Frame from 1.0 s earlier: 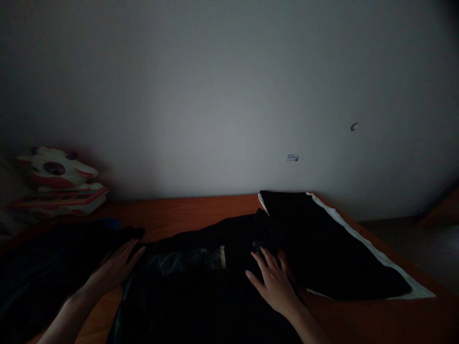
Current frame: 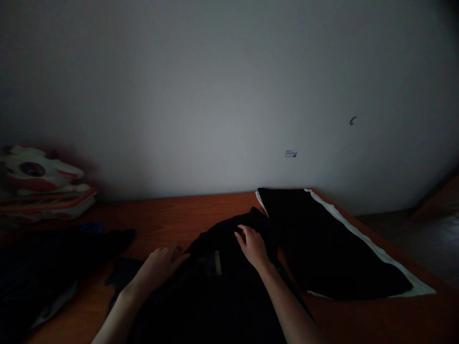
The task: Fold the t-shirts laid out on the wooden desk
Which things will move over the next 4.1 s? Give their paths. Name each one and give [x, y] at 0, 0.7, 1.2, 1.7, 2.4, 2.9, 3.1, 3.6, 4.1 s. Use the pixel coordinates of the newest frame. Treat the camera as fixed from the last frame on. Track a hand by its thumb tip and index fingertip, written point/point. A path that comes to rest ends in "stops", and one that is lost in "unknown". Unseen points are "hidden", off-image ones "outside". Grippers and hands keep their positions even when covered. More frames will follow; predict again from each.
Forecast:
black t-shirt with graphic print: [208, 291] [209, 296] [210, 301] [208, 297] [207, 293] [209, 283] [210, 281] [213, 293] [208, 296]
right hand: [238, 234]/[238, 226] [243, 239]/[240, 233] [243, 251]/[233, 237] [245, 235]/[245, 236] [249, 225]/[257, 216] [263, 221]/[267, 220] [277, 220]/[278, 219] [297, 230]/[308, 225] [239, 245]/[238, 245]

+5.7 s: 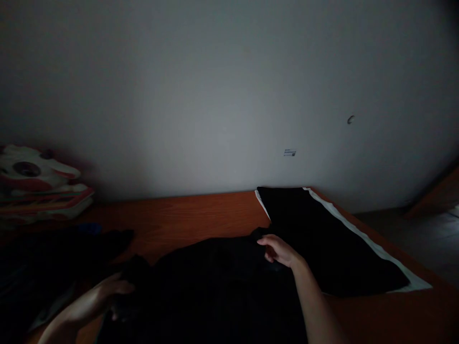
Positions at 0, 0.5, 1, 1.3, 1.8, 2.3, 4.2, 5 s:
black t-shirt with graphic print: [208, 294] [204, 279] [205, 279] [201, 276] [202, 273] [204, 274] [204, 281] [203, 281]
right hand: [258, 242]/[266, 247] [251, 228]/[248, 222] [250, 230]/[248, 225] [223, 227]/[226, 219] [224, 225]/[225, 217] [237, 250]/[241, 233] [241, 248]/[241, 237] [242, 248]/[241, 237]

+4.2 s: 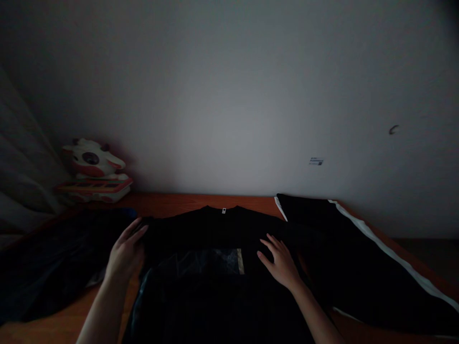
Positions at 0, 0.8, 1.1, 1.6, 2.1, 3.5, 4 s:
black t-shirt with graphic print: [221, 277] [222, 276] [222, 279] [223, 276] [225, 272] [228, 266] [225, 264]
right hand: [260, 252]/[260, 241] [260, 251]/[260, 241] [230, 291]/[229, 266] [225, 298]/[228, 297] [198, 287]/[202, 274] [302, 231]/[304, 232] [266, 259]/[270, 237]

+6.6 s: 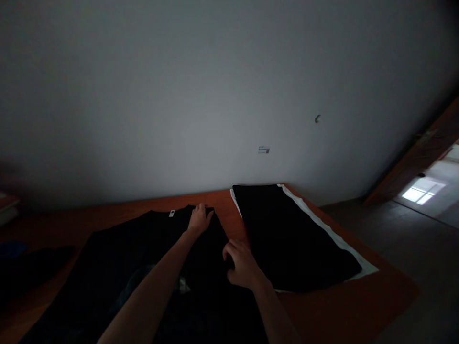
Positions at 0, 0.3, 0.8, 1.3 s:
black t-shirt with graphic print: [154, 282] [156, 288] [154, 297] [154, 319]
left hand: [212, 211]/[209, 208] [219, 235]/[221, 227] [194, 307]/[207, 276] outside
right hand: [234, 270]/[226, 260] [211, 287]/[212, 276] [207, 273]/[216, 281] [204, 279]/[215, 281]

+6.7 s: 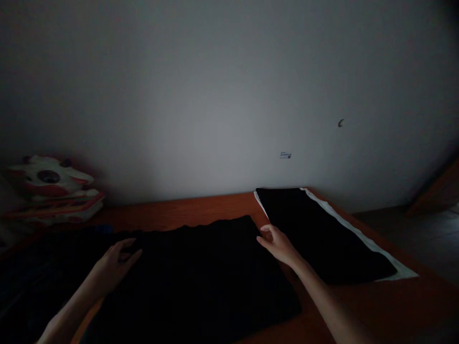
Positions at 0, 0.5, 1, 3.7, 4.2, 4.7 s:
black t-shirt with graphic print: [195, 282] [193, 284] [205, 299] [255, 282] [319, 290] [329, 250]
right hand: [260, 237]/[262, 232] [290, 295]/[305, 313] [282, 288]/[280, 280] [255, 249]/[255, 238] [286, 290]/[283, 279] [356, 257]/[349, 248]

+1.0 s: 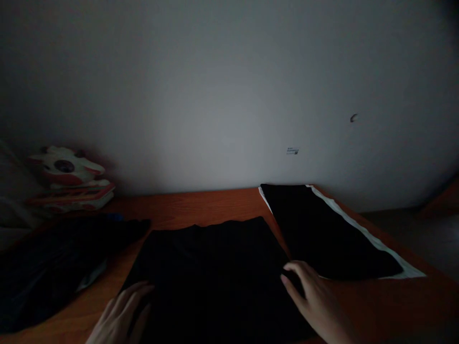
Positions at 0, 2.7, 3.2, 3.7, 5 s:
black t-shirt with graphic print: [212, 282] [260, 267] [323, 276] [334, 244] [291, 278]
right hand: [284, 279]/[283, 273] [258, 242]/[258, 232] [288, 282]/[285, 272] [361, 253]/[355, 245] [238, 232]/[243, 239]

